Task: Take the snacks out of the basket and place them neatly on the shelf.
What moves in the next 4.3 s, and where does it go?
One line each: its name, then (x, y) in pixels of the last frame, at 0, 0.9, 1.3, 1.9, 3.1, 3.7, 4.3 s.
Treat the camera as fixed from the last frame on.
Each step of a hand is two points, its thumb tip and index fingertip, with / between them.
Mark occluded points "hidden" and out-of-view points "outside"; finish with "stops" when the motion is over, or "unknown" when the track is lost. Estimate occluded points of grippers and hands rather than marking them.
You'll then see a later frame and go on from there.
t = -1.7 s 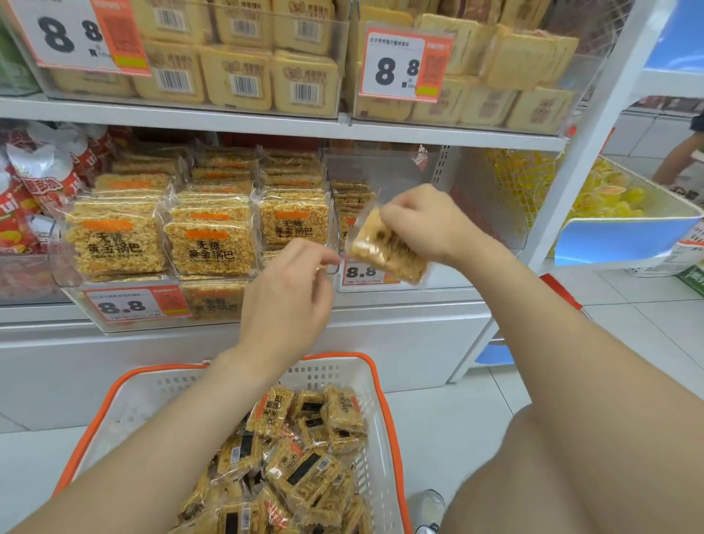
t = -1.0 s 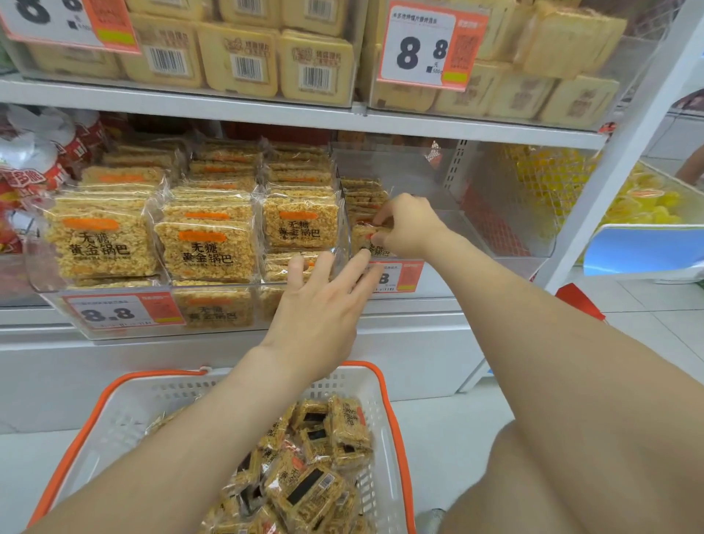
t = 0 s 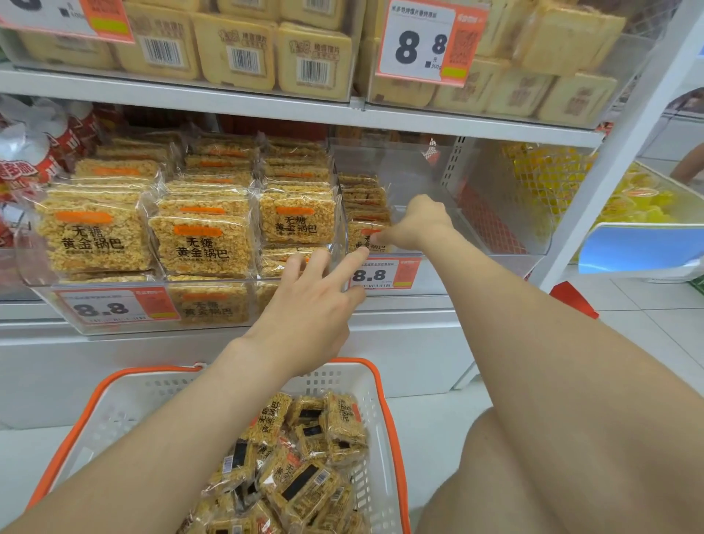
rice cracker packet with orange label: hidden hidden hidden hidden (282, 362) (297, 207) (291, 218)
left hand: (333, 312)/(347, 301) (250, 393)/(248, 401) (207, 424)/(222, 390) (202, 415)/(217, 398) (266, 334)/(277, 340) (219, 225)/(216, 188) (260, 251)/(233, 199)
right hand: (369, 238)/(407, 222) (322, 352)/(331, 361) (275, 360)/(278, 368) (282, 365)/(285, 361) (312, 367)/(297, 337) (300, 207)/(311, 196) (300, 213)/(294, 191)

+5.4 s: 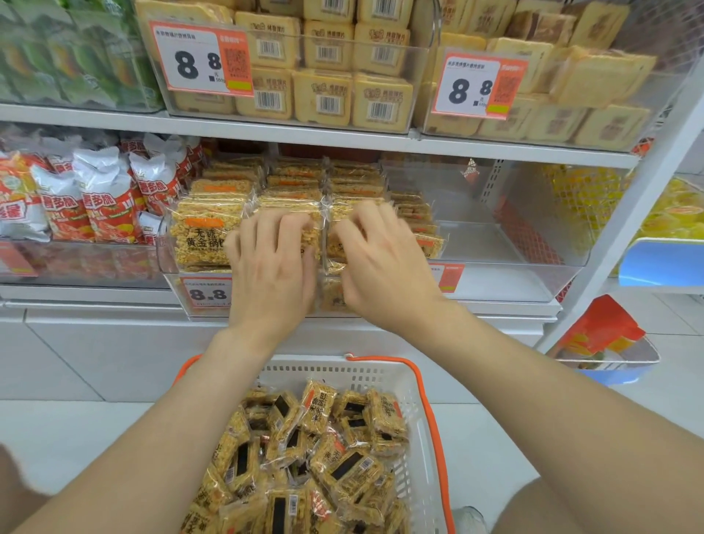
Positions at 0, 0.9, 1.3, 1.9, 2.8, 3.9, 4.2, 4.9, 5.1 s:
rice cracker packet with orange label: hidden hidden hidden (342, 357) (415, 231) (413, 249) (415, 248) (420, 252) (420, 252)
left hand: (304, 247)/(303, 227) (274, 424)/(306, 404) (277, 400)/(296, 391) (322, 346)/(332, 319) (391, 291)/(374, 272) (391, 320)/(403, 314) (391, 321)/(400, 321) (388, 343)/(387, 346) (365, 411)/(356, 419)
right hand: (357, 262)/(349, 245) (305, 370)/(317, 369) (335, 348)/(330, 347) (358, 351)/(355, 329) (417, 210)/(411, 217) (409, 253)/(437, 236) (414, 256)/(439, 241) (425, 286)/(439, 288) (399, 367)/(411, 375)

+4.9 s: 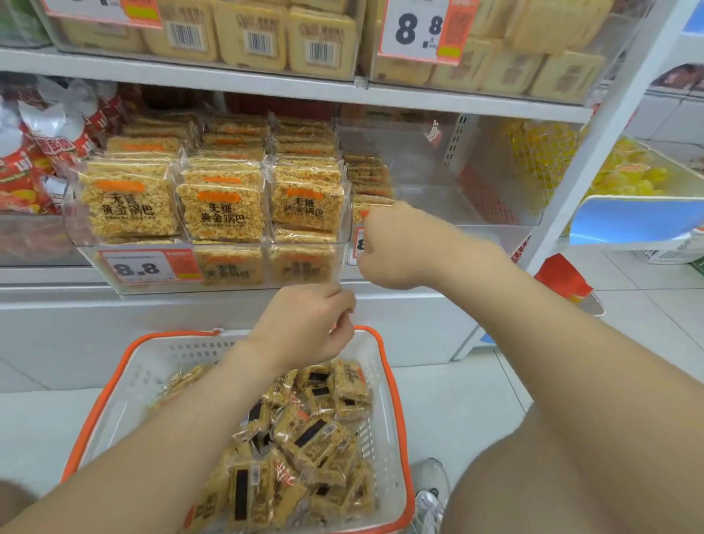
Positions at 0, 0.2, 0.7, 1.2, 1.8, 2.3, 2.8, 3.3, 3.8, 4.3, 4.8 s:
rice cracker packet with orange label: (313, 436) (313, 436) (314, 452) (333, 392) (364, 327) (410, 196) (378, 208) (372, 216) (387, 245) stops
clear plastic bin with price tag: (440, 204) (440, 204) (440, 204) (440, 204) (440, 204) (440, 204) (440, 204) (440, 204) (440, 208) (440, 206) (448, 228)
left hand: (341, 314)/(341, 317) (322, 383)/(314, 392) (316, 487)/(327, 438) (321, 357)/(326, 379) (348, 325)/(344, 316) (358, 277)/(373, 258) (367, 288)/(377, 252) (363, 285)/(360, 289) (345, 286)/(357, 284) (327, 286)/(352, 273) (324, 290)/(351, 276)
right hand: (375, 252)/(387, 254) (350, 337)/(362, 345) (319, 348)/(314, 344) (355, 324)/(344, 322) (381, 316)/(364, 295) (417, 183)/(415, 178) (388, 214)/(380, 195) (376, 217)/(404, 198) (402, 245)/(393, 245) (408, 230)/(396, 233) (414, 268)/(400, 265)

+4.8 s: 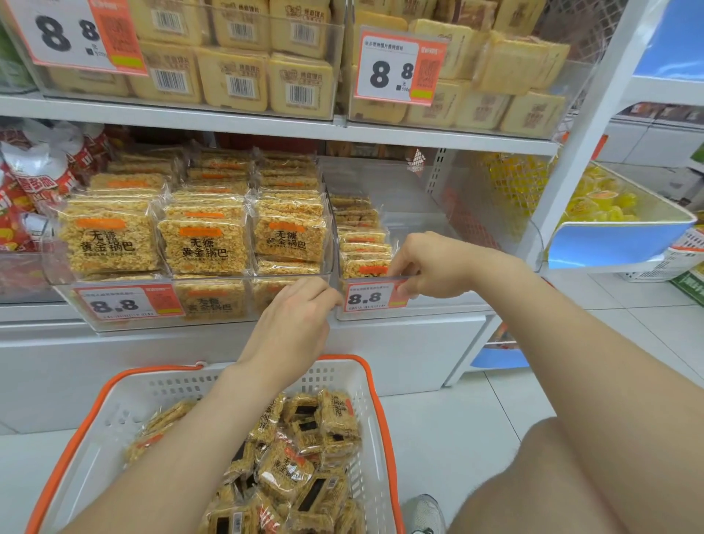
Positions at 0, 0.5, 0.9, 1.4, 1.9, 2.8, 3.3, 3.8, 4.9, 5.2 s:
rice cracker packet with orange label: hidden hidden hidden (323, 496) (371, 382) (388, 255) (372, 267) (370, 270) (369, 270) (375, 270)
left hand: (309, 318)/(335, 304) (332, 328)/(332, 333) (311, 456)/(306, 460) (317, 528)/(345, 495) (345, 379)/(352, 361) (342, 300)/(357, 273) (338, 303)/(355, 274) (337, 306)/(358, 274) (334, 309)/(354, 278) (331, 311)/(354, 277)
right hand: (397, 294)/(384, 291) (391, 282)/(379, 271) (341, 405)/(342, 412) (322, 382)/(315, 378) (383, 360)/(358, 342) (397, 248)/(386, 233) (369, 260)/(374, 265) (352, 274)/(400, 247) (340, 244)/(371, 222) (364, 215)/(371, 217)

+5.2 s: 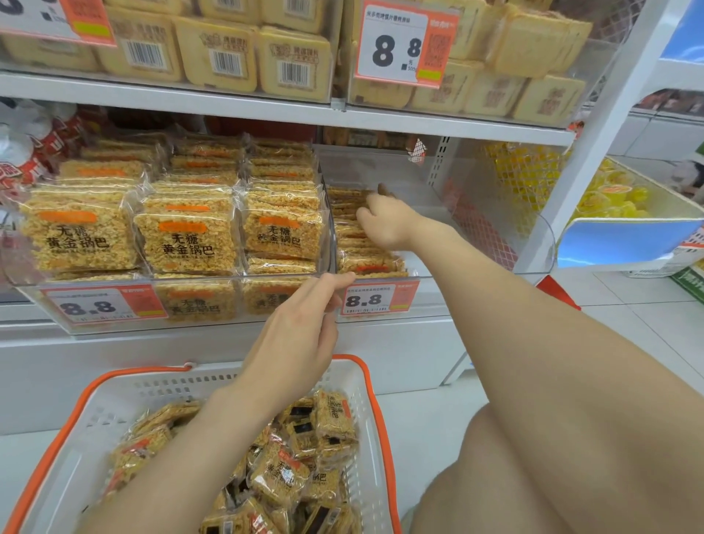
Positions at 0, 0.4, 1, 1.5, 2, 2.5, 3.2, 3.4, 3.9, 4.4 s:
rice cracker packet with orange label: outside outside outside outside (265, 514) (314, 469) (420, 201) (414, 200) (392, 206) (393, 205)
left hand: (327, 314)/(352, 277) (319, 314)/(349, 275) (266, 401)/(274, 388) outside/(254, 524) (266, 463)/(266, 461) (329, 386)/(310, 371) (381, 221)/(385, 205) (403, 268)/(393, 257) (420, 286)/(397, 245) (408, 288)/(403, 242)
right hand: (363, 209)/(370, 211) (357, 212)/(364, 218) (373, 306)/(380, 323) (354, 470)/(357, 488) (315, 416)/(314, 429) (318, 429)/(319, 367) (423, 194)/(425, 192) (420, 201)/(417, 195) (401, 198)/(412, 183) (395, 220)/(390, 215)

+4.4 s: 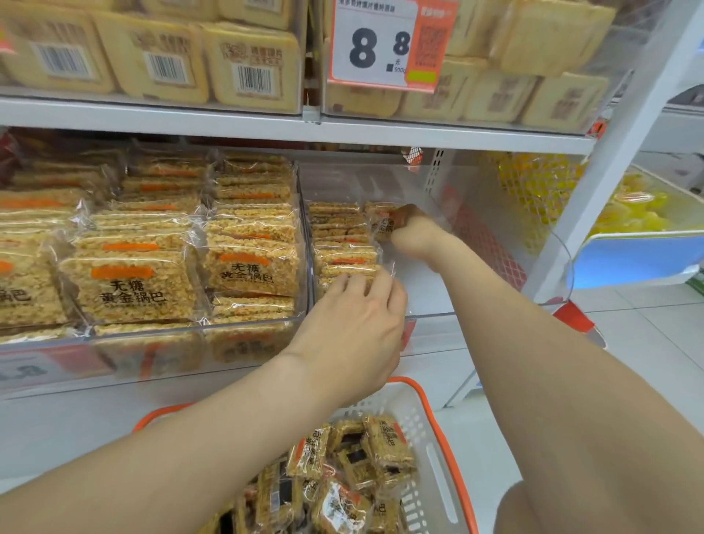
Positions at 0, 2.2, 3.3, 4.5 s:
rice cracker packet with orange label: (386, 221) (376, 236) (376, 236) hidden
rice cracker packet with orange label: hidden outside (209, 347) (232, 295)
left hand: (403, 329)/(397, 272) outside (110, 315)/(153, 327) (178, 366)/(180, 290)
right hand: (389, 237)/(383, 231) (240, 515)/(252, 523) (237, 315)/(231, 291) (289, 235)/(279, 236)

